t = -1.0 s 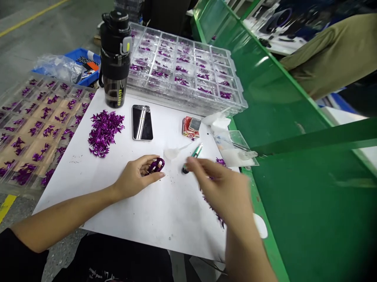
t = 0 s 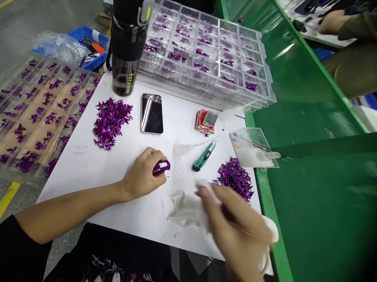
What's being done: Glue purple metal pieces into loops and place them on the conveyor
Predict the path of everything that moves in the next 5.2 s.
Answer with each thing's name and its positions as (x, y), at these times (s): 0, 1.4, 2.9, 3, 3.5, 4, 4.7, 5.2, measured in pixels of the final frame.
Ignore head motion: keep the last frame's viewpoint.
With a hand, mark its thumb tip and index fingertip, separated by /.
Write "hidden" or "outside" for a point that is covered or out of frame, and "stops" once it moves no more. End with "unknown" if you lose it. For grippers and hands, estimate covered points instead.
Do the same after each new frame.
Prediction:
white tissue: (190, 208) hidden (214, 132) (214, 132) (214, 132) (214, 132) (218, 132) (246, 130)
thin metal needle: hidden hidden (226, 169) (200, 169) (186, 166) (334, 155) hidden hidden
left hand: (159, 173)/(166, 165) (165, 176)/(163, 163) (157, 171)/(165, 165) (158, 172)/(165, 166) (157, 171)/(166, 166) (159, 173)/(167, 166) (161, 173)/(167, 165) (166, 174)/(173, 163)

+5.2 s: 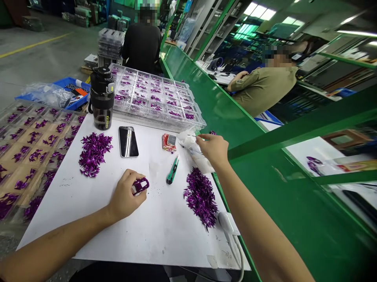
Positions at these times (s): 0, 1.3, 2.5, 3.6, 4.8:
purple metal loop (toy car shell): (140, 186) (152, 189) hidden hidden hidden
purple metal loop (toy car shell): (213, 133) (213, 133) hidden (139, 181) (138, 184)
white tissue: (193, 147) (190, 140) stops
white glue bottle: (154, 168) (154, 168) (154, 168) (154, 168) (181, 202)
left hand: (143, 190)/(147, 179) (153, 193)/(151, 169) (155, 194)/(156, 199) (147, 179)/(141, 167) (152, 181)/(145, 166)
right hand: (197, 135)/(196, 136) (151, 194)/(156, 185) unknown

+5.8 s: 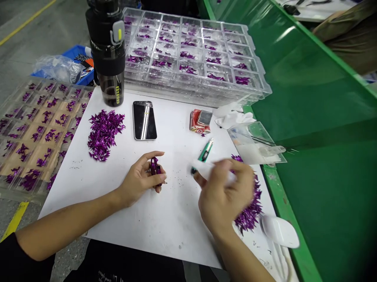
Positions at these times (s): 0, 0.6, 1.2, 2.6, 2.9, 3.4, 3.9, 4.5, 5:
purple metal loop (toy car shell): (155, 168) (160, 176) (159, 180) (158, 177) (154, 179) (158, 180) (163, 191) (165, 193) (166, 192)
white glue bottle: (212, 172) (172, 153) stops
small purple metal piece: hidden hidden (211, 192) (161, 168) (158, 170) hidden hidden hidden hidden
left hand: (169, 176)/(163, 155) (173, 186)/(167, 159) (175, 191)/(170, 164) (159, 162)/(164, 161) (157, 162)/(160, 163) (158, 164)/(159, 162) (165, 177)/(166, 173) (167, 186)/(177, 169) (166, 186)/(175, 170)
right hand: (207, 159)/(204, 156) (219, 180)/(210, 172) (213, 189)/(211, 190) (167, 177)/(161, 169) (163, 178)/(155, 170) (150, 174)/(154, 169) (155, 188)/(157, 178) (171, 197)/(166, 187) (174, 193)/(167, 183)

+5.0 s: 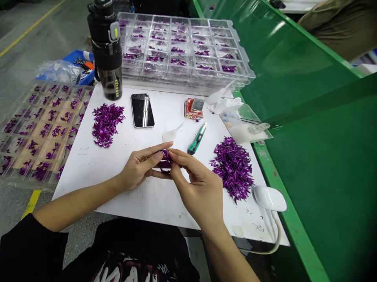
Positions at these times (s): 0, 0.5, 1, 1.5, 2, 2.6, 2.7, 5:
purple metal loop (toy car shell): (166, 161) (165, 163) (169, 172) (172, 207) (167, 234) (162, 231) (161, 231) (156, 153)
left hand: (165, 153)/(172, 144) (166, 152)/(174, 142) (180, 182)/(187, 158) (184, 219)/(177, 178) (183, 257)/(172, 248) (180, 247)/(183, 237) (178, 248)/(180, 234) (175, 161)/(163, 140)
right hand: (172, 162)/(165, 155) (170, 163)/(164, 158) (167, 184)/(169, 163) (183, 210)/(180, 196) (173, 209)/(165, 209) (153, 182)/(157, 198) (152, 181)/(158, 198) unknown

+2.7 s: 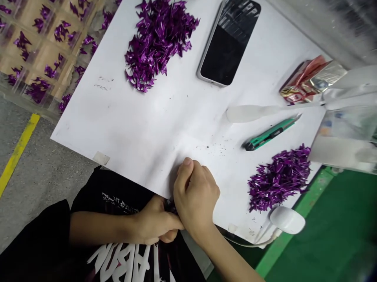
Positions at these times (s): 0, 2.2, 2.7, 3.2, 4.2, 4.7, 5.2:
purple metal loop (toy car shell): (170, 206) (230, 130) (231, 129) (226, 129) (222, 152) (217, 112) (232, 123)
white glue bottle: (246, 114) hidden hidden hidden (257, 112) stops
small purple metal piece: hidden hidden hidden hidden hidden (300, 110) (275, 121)
left hand: (186, 230)/(193, 219) (275, 160)/(250, 111) (282, 157)/(250, 114) (255, 144)/(249, 114) (233, 175)/(234, 164) (257, 117)/(238, 95) (258, 136)/(250, 106)

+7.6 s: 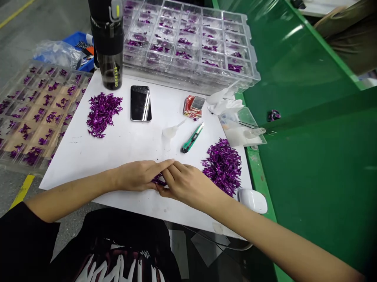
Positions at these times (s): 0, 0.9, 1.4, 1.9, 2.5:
purple metal loop (toy car shell): (160, 179) (163, 175) (160, 169) (157, 164) (157, 163)
thin metal needle: hidden hidden (275, 127) (199, 152) (174, 154)
left hand: (160, 187)/(174, 162) (162, 183)/(168, 169) (154, 173)/(159, 171) (156, 170)/(158, 164) (155, 169)/(158, 163)
right hand: (158, 179)/(164, 174) (211, 155)/(214, 150) (279, 116)/(283, 119) (222, 142)/(235, 134) (184, 147)/(190, 138)

